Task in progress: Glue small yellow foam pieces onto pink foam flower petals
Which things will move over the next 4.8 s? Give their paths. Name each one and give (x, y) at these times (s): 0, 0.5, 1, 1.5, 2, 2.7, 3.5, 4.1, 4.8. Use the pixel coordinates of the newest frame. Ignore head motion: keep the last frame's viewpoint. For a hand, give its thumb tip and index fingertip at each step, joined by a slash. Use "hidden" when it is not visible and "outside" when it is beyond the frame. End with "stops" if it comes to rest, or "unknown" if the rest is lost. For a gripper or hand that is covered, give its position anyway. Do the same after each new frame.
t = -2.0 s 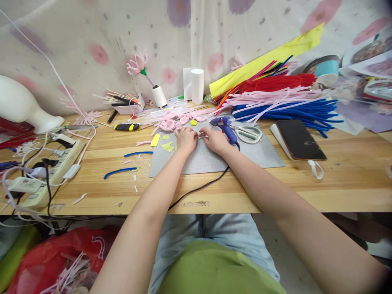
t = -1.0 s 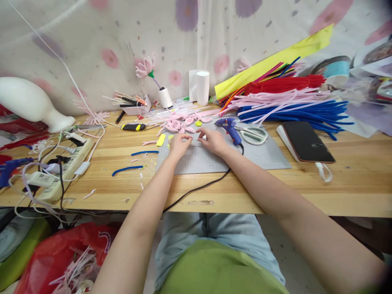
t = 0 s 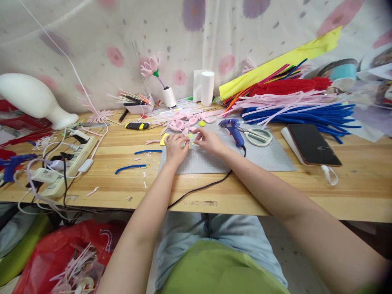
blue hot glue gun: (232, 128) (232, 128) (232, 128) (234, 121) (239, 119) (240, 118) (228, 129) (216, 128) (219, 128)
left hand: (188, 141)/(188, 141) (179, 142)/(182, 141) (182, 149)/(185, 149) (181, 144)/(182, 144) (180, 136)/(180, 135) (178, 141)/(181, 132) (193, 144)/(188, 128) (207, 145)/(197, 124) (205, 147)/(205, 148)
right hand: (195, 142)/(192, 134) (201, 142)/(198, 139) (237, 141)/(250, 142) (226, 130)/(231, 130) (230, 127)/(234, 125) (230, 127)/(234, 126) (221, 136)/(223, 140) (203, 142)/(209, 138) (207, 137)/(213, 135)

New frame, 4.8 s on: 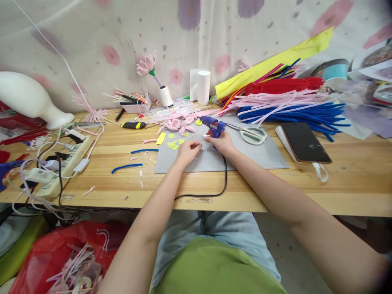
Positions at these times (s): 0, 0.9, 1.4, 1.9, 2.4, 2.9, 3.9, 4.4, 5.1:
blue hot glue gun: (214, 127) (212, 135) (212, 135) (212, 135) (213, 134) (227, 122) (226, 127) stops
small yellow foam piece: (200, 146) (188, 142) (188, 142) (188, 142) (188, 142) (186, 140) (167, 138) (167, 139) (190, 142)
small yellow foam piece: hidden hidden hidden hidden hidden hidden hidden (172, 141) (197, 140)
left hand: (201, 146)/(202, 147) (191, 143)/(189, 144) (191, 143)/(189, 144) (191, 143)/(189, 144) (192, 143)/(190, 145) (187, 141)/(186, 140) (168, 138)/(167, 138) (169, 138)/(167, 139) (190, 145)/(190, 145)
right hand: (203, 136)/(209, 134) (204, 142)/(212, 145) (204, 142)/(211, 145) (204, 143)/(210, 145) (205, 141)/(212, 145) (218, 127)/(223, 129) (196, 144)/(197, 145) (176, 140)/(175, 140) (196, 144)/(198, 138)

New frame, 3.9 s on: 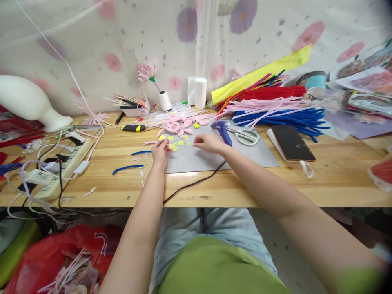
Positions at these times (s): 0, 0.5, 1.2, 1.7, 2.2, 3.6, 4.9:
small yellow foam piece: (167, 140) (167, 141) (189, 144) stops
small yellow foam piece: hidden (172, 144) (195, 142) (192, 145) stops
left hand: (168, 140)/(167, 140) (169, 140)/(167, 141) (189, 147)/(189, 146) (191, 144)/(191, 144) (188, 145)/(189, 143) stops
right hand: (194, 145)/(196, 146) (175, 142)/(174, 143) (195, 145)/(196, 140) (192, 147)/(195, 142) (191, 144)/(195, 140) stops

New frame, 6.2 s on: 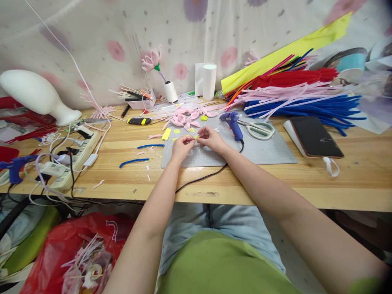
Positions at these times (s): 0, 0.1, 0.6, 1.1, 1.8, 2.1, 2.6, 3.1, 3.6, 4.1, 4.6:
left hand: (195, 141)/(195, 140) (195, 141)/(195, 140) (194, 140)/(194, 140) (192, 136)/(192, 138) (196, 135)/(191, 137) stops

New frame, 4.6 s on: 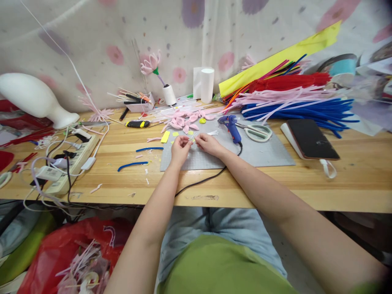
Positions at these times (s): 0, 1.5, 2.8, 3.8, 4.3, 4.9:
white-handled scissors: (252, 130) (252, 130) (252, 130) (251, 131) (262, 106) (201, 142)
small yellow foam piece: (192, 140) (190, 141) (195, 142) (186, 140) (178, 140) (176, 138)
small yellow foam piece: (193, 140) (191, 141) (195, 142) (187, 140) (179, 140) (177, 138)
left hand: (193, 141)/(188, 139) (193, 140)/(188, 140) (195, 144)/(195, 145) (187, 142)/(186, 143) (180, 141)/(179, 142) (178, 137)/(176, 139)
right hand: (195, 138)/(198, 144) (197, 133)/(198, 142) (194, 136)/(198, 146) (255, 135)/(259, 130) (259, 120)/(252, 116) (196, 148)/(202, 145)

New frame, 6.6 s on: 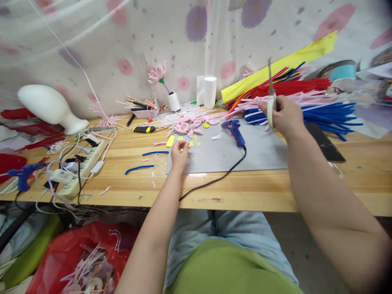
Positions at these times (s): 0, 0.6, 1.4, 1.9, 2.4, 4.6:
white-handled scissors: (229, 141) (254, 133) (254, 133) (254, 133) (254, 133) hidden
small yellow foam piece: (186, 144) (190, 144) (196, 144) (196, 146) (194, 146) (183, 144)
small yellow foam piece: (187, 144) (190, 144) (196, 144) (197, 146) (195, 146) (184, 144)
left hand: (188, 142)/(186, 144) (190, 145)/(190, 145) (194, 147)/(195, 146) (194, 148)/(195, 148) (192, 148)/(193, 147) (185, 143)/(184, 143)

